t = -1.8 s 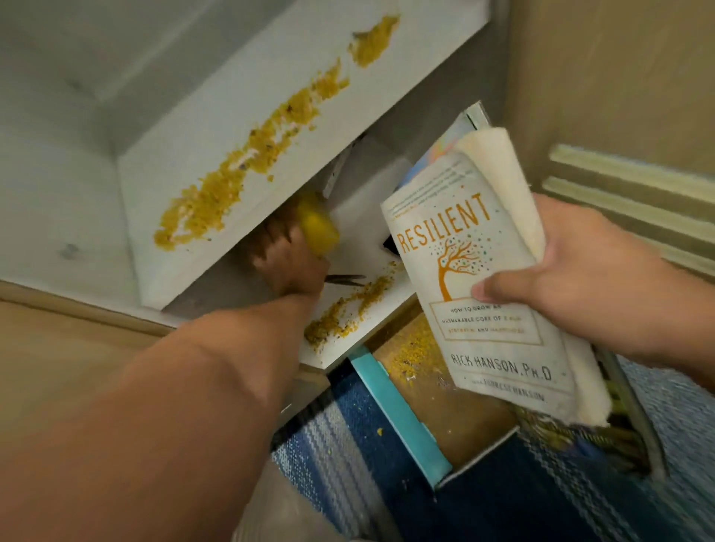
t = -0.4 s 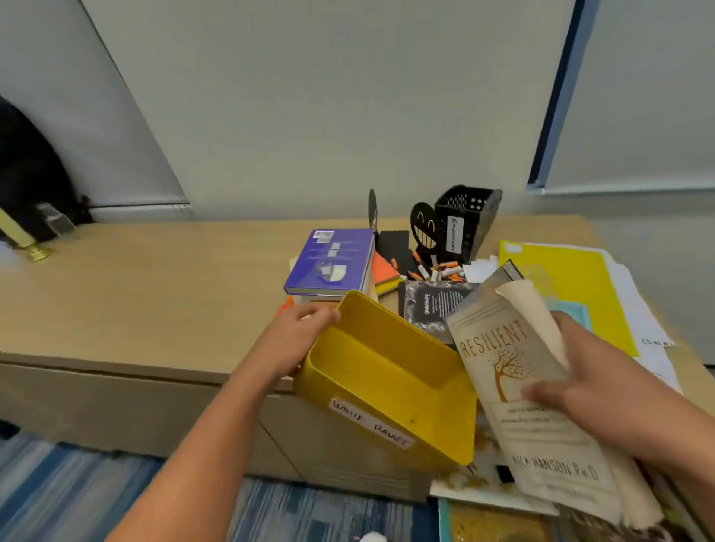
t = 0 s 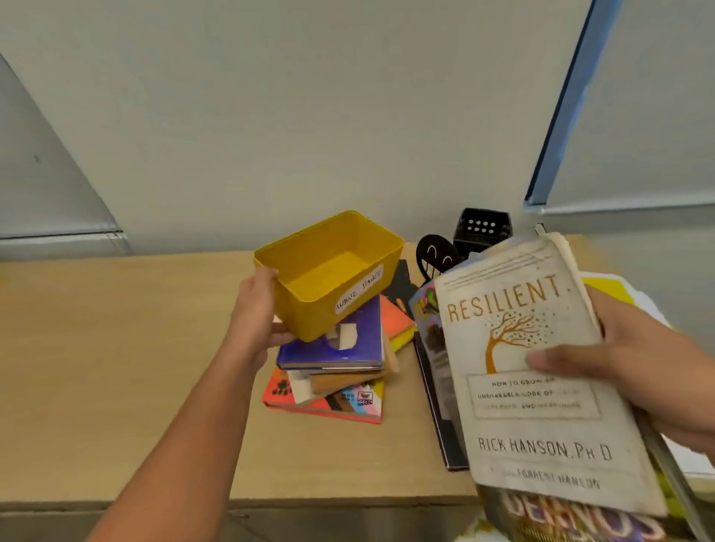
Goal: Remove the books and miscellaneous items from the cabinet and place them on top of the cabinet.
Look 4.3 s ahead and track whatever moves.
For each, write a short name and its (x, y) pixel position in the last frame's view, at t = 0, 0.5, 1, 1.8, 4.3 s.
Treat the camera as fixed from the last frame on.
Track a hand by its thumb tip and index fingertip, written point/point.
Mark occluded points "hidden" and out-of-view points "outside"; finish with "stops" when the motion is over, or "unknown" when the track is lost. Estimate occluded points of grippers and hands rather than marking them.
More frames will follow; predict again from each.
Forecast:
white Resilient book and magazine: (536, 386) (506, 369) (501, 379) (500, 374) hidden
left hand: (271, 268)/(273, 274) (407, 362)/(405, 338) (431, 386)/(430, 342) outside (461, 490)/(467, 484)
right hand: (534, 369)/(517, 316) (517, 343)/(510, 315) (519, 349)/(561, 321) outside (521, 504)/(522, 484)

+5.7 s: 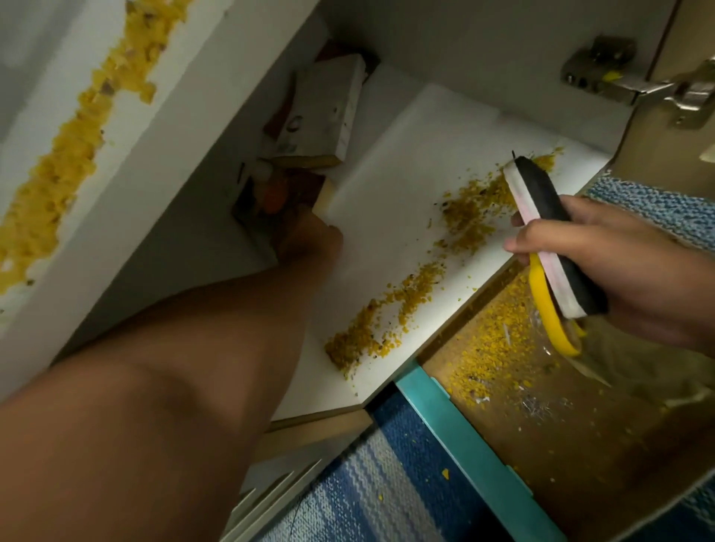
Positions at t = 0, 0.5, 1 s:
black and white board eraser: (553, 237) (549, 247) (554, 156)
yellow-handled scissors: (547, 296) (543, 308) (536, 227)
colorful Teahouse Fire novel: (279, 199) (292, 177) (311, 143)
right hand: (498, 245)/(496, 225) (498, 258)/(488, 231) (484, 134)/(512, 157)

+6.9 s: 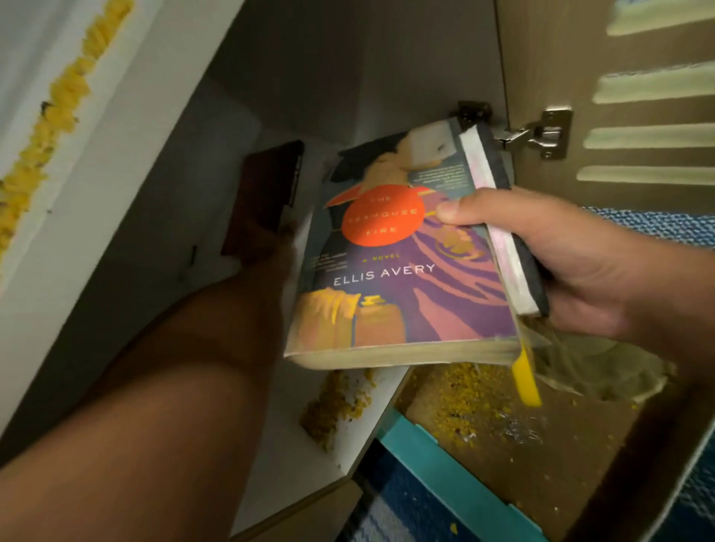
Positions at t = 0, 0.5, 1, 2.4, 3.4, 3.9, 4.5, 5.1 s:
black and white board eraser: (505, 221) (544, 237) (669, 186) hidden hidden hidden hidden hidden
yellow-handled scissors: (525, 378) (565, 413) outside hidden hidden hidden hidden hidden
colorful Teahouse Fire novel: (402, 248) (427, 268) (461, 277) hidden hidden hidden hidden hidden
right hand: (445, 221)/(411, 224) (481, 247)/(433, 232) (620, 229)/(489, 186) unknown

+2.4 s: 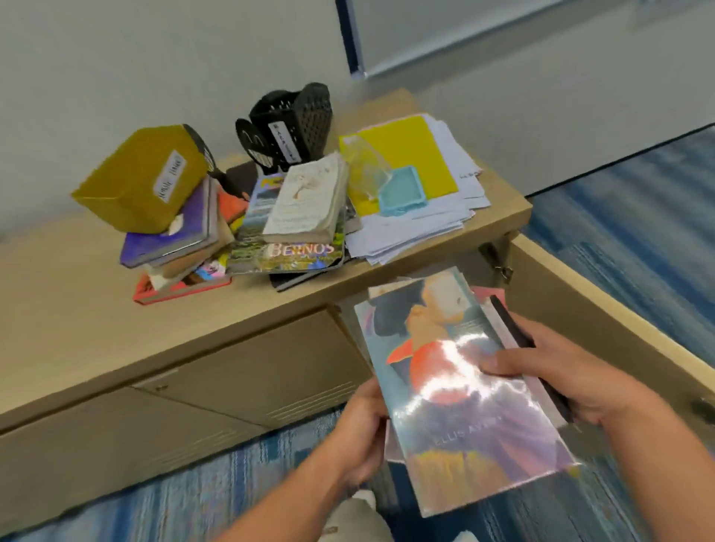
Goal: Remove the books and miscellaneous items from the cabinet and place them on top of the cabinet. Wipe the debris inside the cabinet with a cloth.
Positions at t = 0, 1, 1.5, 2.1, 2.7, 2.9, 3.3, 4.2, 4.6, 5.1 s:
black and white board eraser: (525, 358) (304, 159) (317, 170) (386, 130) (373, 133) (372, 146) (362, 163) (362, 163) hidden hidden
yellow-handled scissors: hidden (317, 221) (317, 232) (379, 175) (360, 186) (360, 186) (360, 186) (360, 186) hidden hidden
colorful Teahouse Fire novel: (464, 391) (252, 166) (260, 188) (211, 174) (237, 185) (237, 185) (237, 185) (237, 185) hidden hidden
white paperback book: hidden hidden (299, 179) (270, 160) (289, 176) (288, 175) (284, 171) (278, 186) hidden hidden
thin dark red book: (487, 297) (242, 223) (231, 233) (231, 233) (231, 233) (231, 233) (231, 233) (231, 233) hidden hidden
left hand: (413, 397)/(431, 386) (216, 156)/(236, 176) (237, 177)/(235, 166) (273, 170)/(277, 147) (297, 201)/(296, 174) (299, 201)/(297, 169) (302, 193)/(296, 159) (388, 418)/(403, 418) (385, 393)/(392, 391) (412, 410)/(418, 408)
right hand: (488, 370)/(460, 327) (249, 152)/(265, 160) (281, 159)/(289, 158) (347, 111)/(357, 129) (336, 114)/(357, 127) (336, 134)/(370, 118) (345, 137)/(355, 122) (484, 447)/(476, 435) (457, 427)/(453, 423) (455, 401)/(459, 403)

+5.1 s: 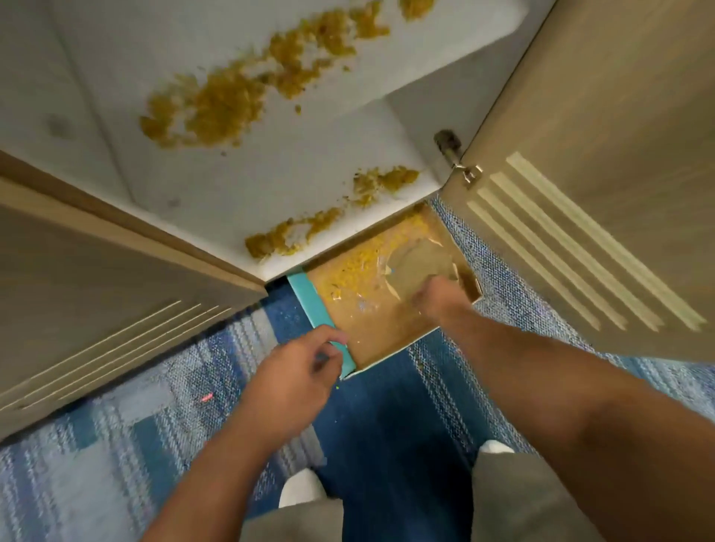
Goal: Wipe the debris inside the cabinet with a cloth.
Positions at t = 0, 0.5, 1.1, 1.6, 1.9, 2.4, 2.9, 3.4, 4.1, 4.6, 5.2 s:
round olive-tan cloth: (420, 268) (420, 270) (417, 240) (400, 265) (409, 263) outside outside outside (391, 88) (404, 27) outside
patch of yellow crumbs: (268, 73) (268, 73) (268, 73) (268, 73) (268, 73) (268, 73) (268, 73) (250, 84) (227, 99) stops
left hand: (339, 352)/(353, 344) (317, 320)/(324, 299) (342, 304)/(345, 283) (333, 318)/(336, 295) (315, 312)/(324, 292) (151, 235)/(172, 247) (137, 225)/(163, 268) (125, 226)/(158, 253) (117, 226)/(156, 255) (124, 230)/(157, 254) (131, 227)/(157, 249)
right hand: (417, 298)/(423, 299) (405, 284)/(412, 281) (427, 236)/(432, 241) (410, 252)/(415, 265) (416, 249)/(421, 264) outside outside (355, 26)/outside (396, 67)/(405, 100) outside/(422, 0) outside

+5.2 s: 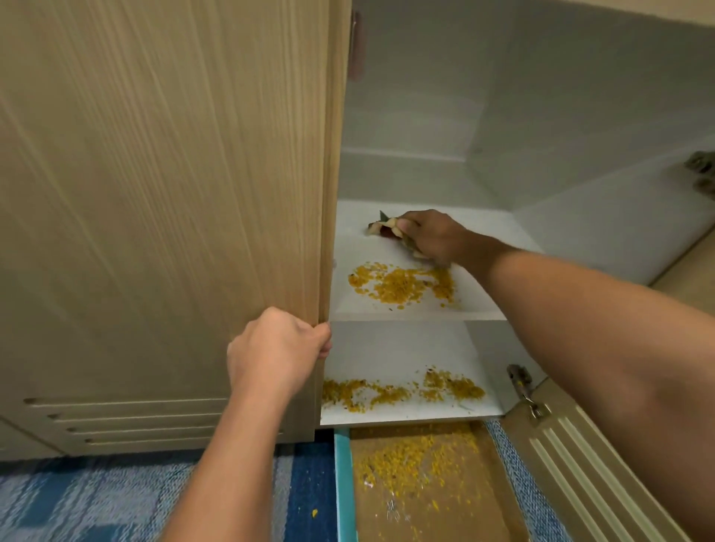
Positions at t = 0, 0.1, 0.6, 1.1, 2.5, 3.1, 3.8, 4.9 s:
round olive-tan cloth: (397, 232) (374, 234) (372, 269) (410, 295) (455, 307) (465, 256) (488, 376) (463, 339)
patch of yellow crumbs: (400, 284) (400, 284) (404, 288) (409, 313) (417, 467) stops
left hand: (327, 323)/(336, 342) (327, 322)/(336, 341) (325, 318)/(330, 346) (324, 317)/(327, 346) (327, 315)/(333, 344) (324, 316)/(330, 344) (349, 385)/(344, 398) (335, 387)/(267, 373)
right hand: (400, 220)/(396, 232) (375, 222)/(377, 241) (364, 255)/(389, 272) (403, 285)/(416, 303) (467, 303)/(465, 314) (472, 249)/(467, 257) (482, 359)/(480, 364) (491, 351)/(467, 336)

